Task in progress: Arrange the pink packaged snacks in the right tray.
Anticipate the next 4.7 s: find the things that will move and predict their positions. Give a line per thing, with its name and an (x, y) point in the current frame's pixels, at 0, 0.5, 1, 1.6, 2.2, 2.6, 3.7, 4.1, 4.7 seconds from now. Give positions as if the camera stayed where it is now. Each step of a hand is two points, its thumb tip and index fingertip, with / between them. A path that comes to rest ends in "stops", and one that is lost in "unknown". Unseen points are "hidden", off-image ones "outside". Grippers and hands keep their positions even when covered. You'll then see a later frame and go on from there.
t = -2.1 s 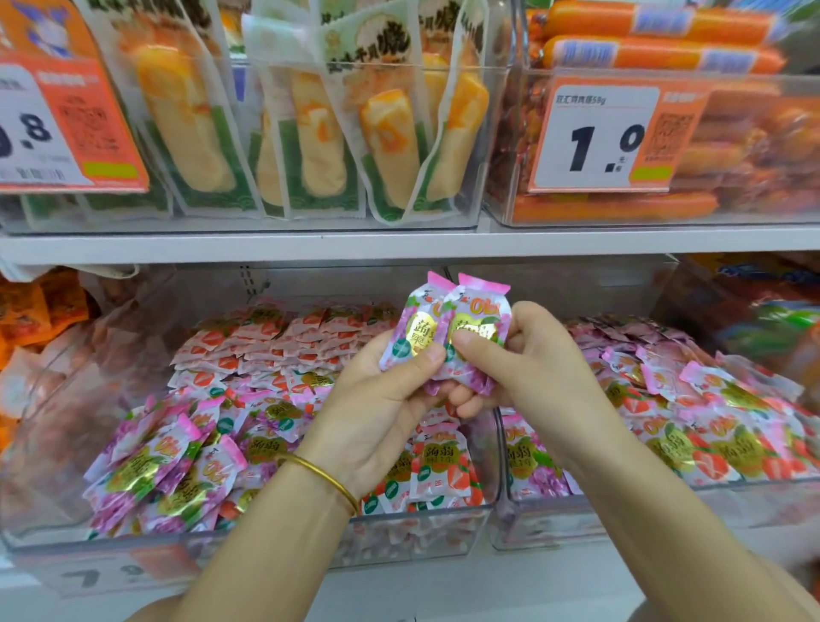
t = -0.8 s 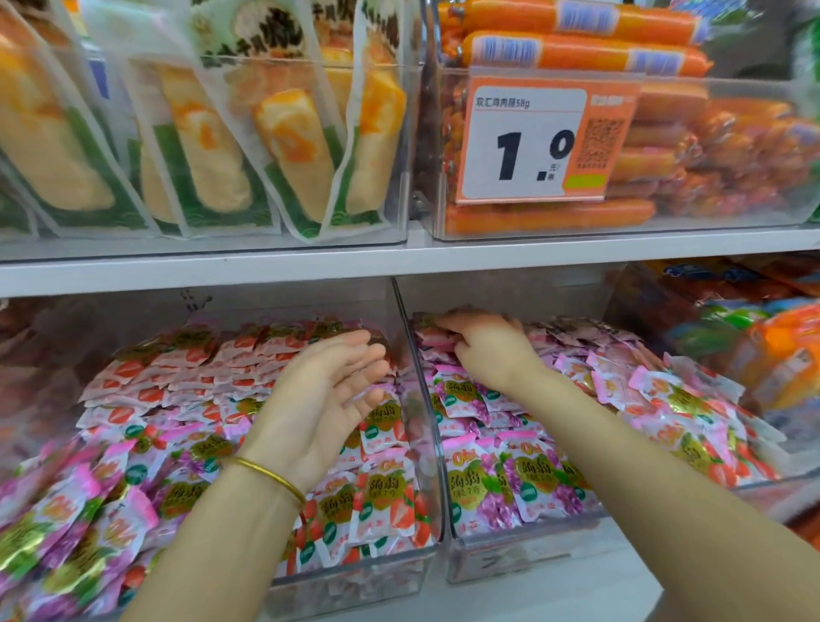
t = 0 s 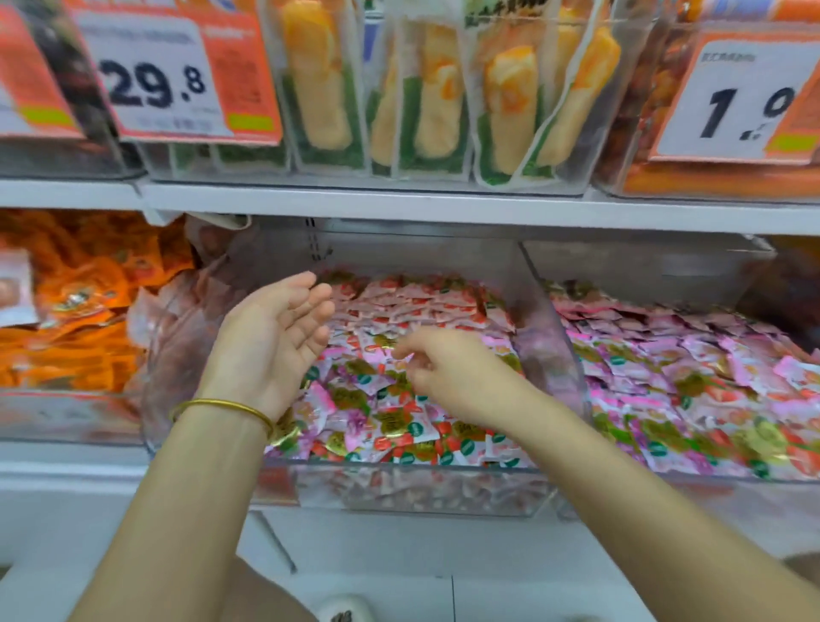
pink strawberry jelly packet: (442, 430) (400, 424) (434, 398) (438, 437) stops
pink grape jelly packets: hidden (345, 384) (345, 384) (345, 384) (350, 379) (376, 333) (644, 360) (706, 325) (651, 296)
left hand: (308, 289)/(323, 272) (294, 297)/(307, 278) (320, 295)/(335, 280) (302, 297)/(317, 279) (304, 296)/(319, 277) (309, 287)/(318, 272) (587, 343)/(589, 331) (635, 282)/(611, 291) (519, 285)/(526, 264)
right hand: (416, 366)/(393, 349) (393, 438)/(386, 404) (425, 381)/(413, 356) (354, 372)/(366, 344) (337, 397)/(375, 379) (368, 342)/(380, 347) (650, 397)/(609, 324) (682, 367)/(664, 295) (637, 316)/(632, 286)

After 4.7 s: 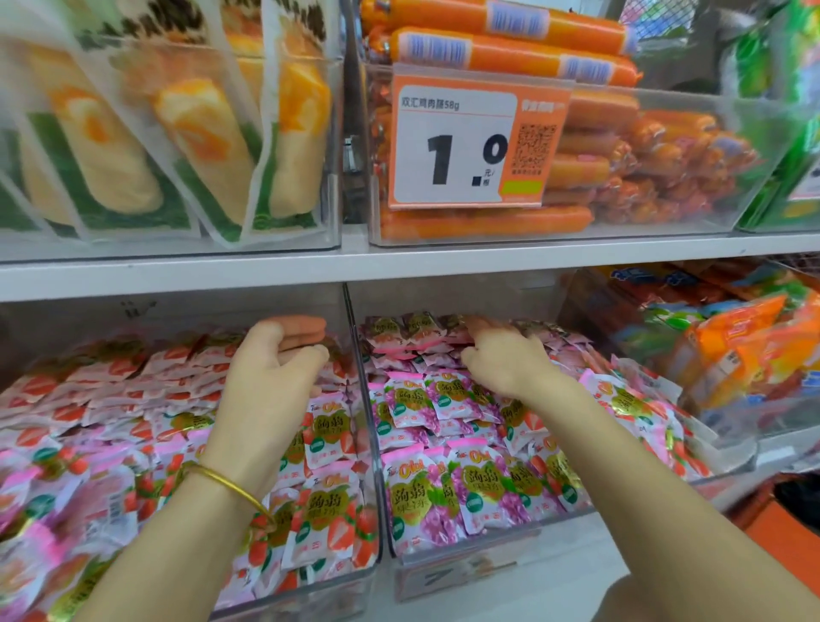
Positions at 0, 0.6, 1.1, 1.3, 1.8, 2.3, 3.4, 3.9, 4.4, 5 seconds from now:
pink strawberry jelly packet: hidden hidden (119, 503) (126, 495) (166, 416) (168, 475) hidden hidden hidden hidden
pink strawberry jelly packet: (92, 597) (92, 597) (92, 597) (92, 597) (92, 597) (92, 597) (92, 597) (138, 552) (131, 579) (131, 579)
pink grape jelly packets: hidden hidden hidden hidden hidden hidden hidden hidden (23, 506) (26, 440)
left hand: (319, 342)/(324, 317) outside outside outside outside outside outside outside outside outside
right hand: (466, 346)/(463, 314) (209, 457)/(164, 408) (90, 471)/(104, 466) (129, 474)/(124, 447) (181, 411)/(168, 402) (154, 496)/(136, 427) (162, 461)/(174, 464) (97, 559)/(135, 488) (33, 513)/(71, 479) (49, 406)/(66, 396)

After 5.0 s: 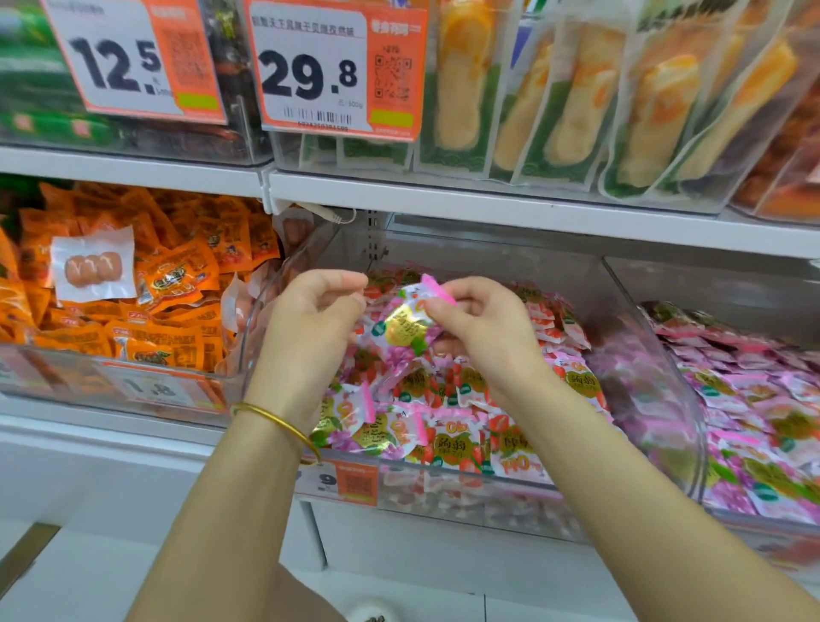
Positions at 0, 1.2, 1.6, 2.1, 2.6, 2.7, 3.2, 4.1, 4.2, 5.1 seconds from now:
pink grape jelly packets: (406, 323) (791, 358) outside (780, 336) hidden hidden hidden hidden hidden hidden
pair of pink grape jelly packets: (365, 426) hidden hidden hidden hidden hidden (356, 431) (608, 368) (682, 380) outside
left hand: (357, 289)/(368, 271) (748, 301)/(736, 306) (748, 316)/(783, 298) (718, 302)/(744, 281) (473, 305)/(492, 281) (409, 308)/(422, 286) (319, 305)/(330, 285) (588, 344)/(597, 345) (658, 356)/(686, 365) (795, 329)/(800, 328)
right hand: (419, 304)/(426, 300) outside/(819, 334) outside outside/(788, 313) (719, 391)/(656, 324) (583, 390)/(530, 345) (334, 404)/(369, 417) (703, 351)/(654, 306) (801, 432)/(709, 343) outside

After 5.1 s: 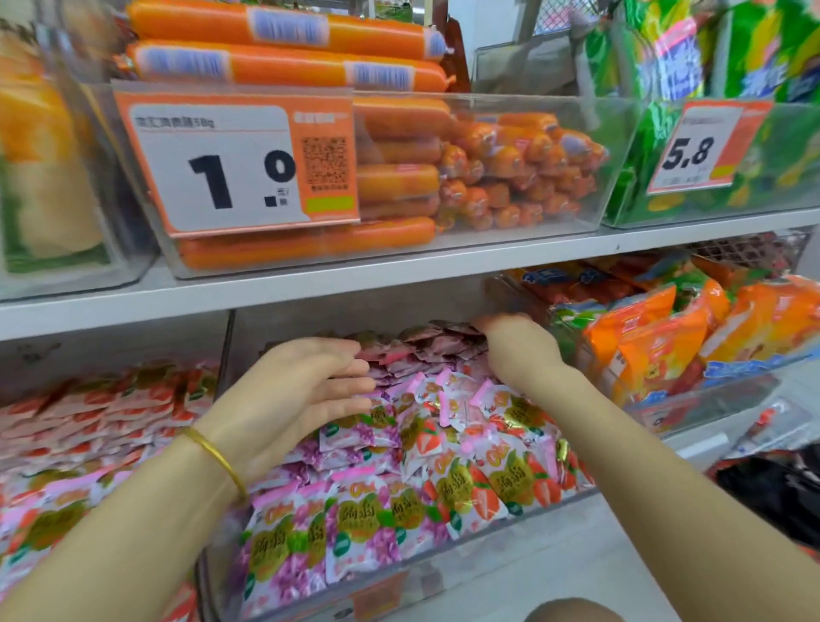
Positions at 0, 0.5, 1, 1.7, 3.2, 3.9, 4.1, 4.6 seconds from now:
pair of pink grape jelly packets: (464, 328) (443, 337) (443, 337) hidden hidden hidden hidden hidden
pink strawberry jelly packets: (464, 398) (464, 398) (461, 392) (226, 471) (157, 483) hidden hidden hidden
left hand: (355, 353)/(368, 348) (272, 379)/(298, 360) (278, 402)/(305, 383) (210, 422)/(268, 437) (96, 507)/(121, 475) (207, 452)/(242, 426) (311, 438)/(340, 420) (373, 441)/(396, 430)
right hand: (501, 339)/(469, 320) (481, 364)/(450, 345) (451, 417)/(456, 361) (158, 511)/(190, 415) (174, 471)/(173, 462) (412, 425)/(383, 411) (464, 429)/(452, 410) (440, 449)/(460, 427)

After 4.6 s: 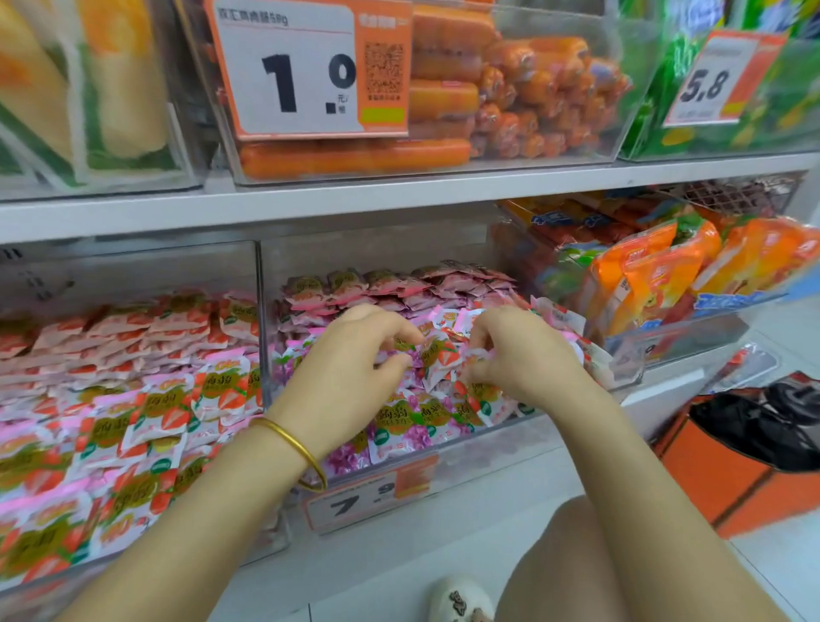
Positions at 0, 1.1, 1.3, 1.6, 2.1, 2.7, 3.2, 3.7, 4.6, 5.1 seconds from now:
pink strawberry jelly packet: hidden (334, 315) (168, 369) (73, 467) (50, 518) hidden hidden hidden hidden hidden
pink strawberry jelly packet: (484, 389) (381, 321) (208, 369) (141, 442) (104, 496) hidden hidden hidden hidden hidden
pair of pink strawberry jelly packets: hidden hidden hidden hidden hidden hidden (518, 374) (456, 338) (142, 382) (123, 414)
left hand: (406, 351)/(427, 341) (359, 310)/(337, 268) (183, 355)/(152, 279) (61, 438)/(46, 391) (37, 507)/(13, 468) (282, 366)/(281, 336) (446, 362)/(464, 345) (453, 320)/(450, 285) outside outside
right hand: (460, 367)/(478, 348) (381, 285)/(394, 289) (218, 334)/(213, 274) (122, 405)/(131, 358) (75, 494)/(106, 439) (374, 361)/(362, 354) (503, 368)/(523, 339) (467, 319)/(465, 301) (129, 347)/(152, 332) (98, 381)/(132, 363)

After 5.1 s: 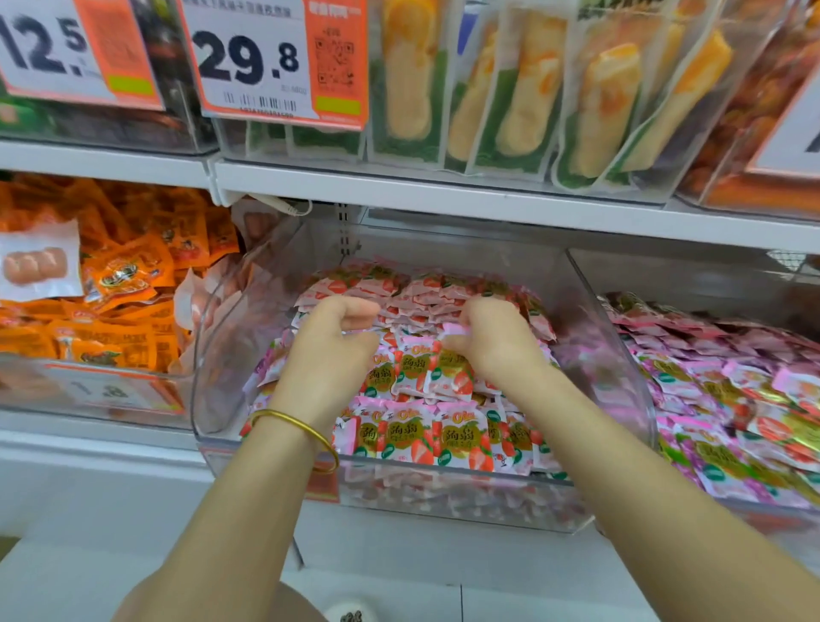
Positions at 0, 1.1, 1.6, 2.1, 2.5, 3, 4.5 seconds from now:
pink strawberry jelly packet: hidden hidden (797, 424) (796, 415) outside (580, 327) hidden
pink strawberry jelly packet: hidden hidden hidden outside outside (743, 389) hidden
left hand: (368, 325)/(378, 304) (704, 349)/(750, 328) outside outside outside (557, 312)/(557, 277) (298, 320)/(306, 309)
right hand: (443, 332)/(464, 325) (819, 411)/(780, 389) (789, 441)/outside (805, 413)/(815, 375) (796, 399)/(806, 360) (698, 329)/(651, 332) (357, 430)/(342, 422)

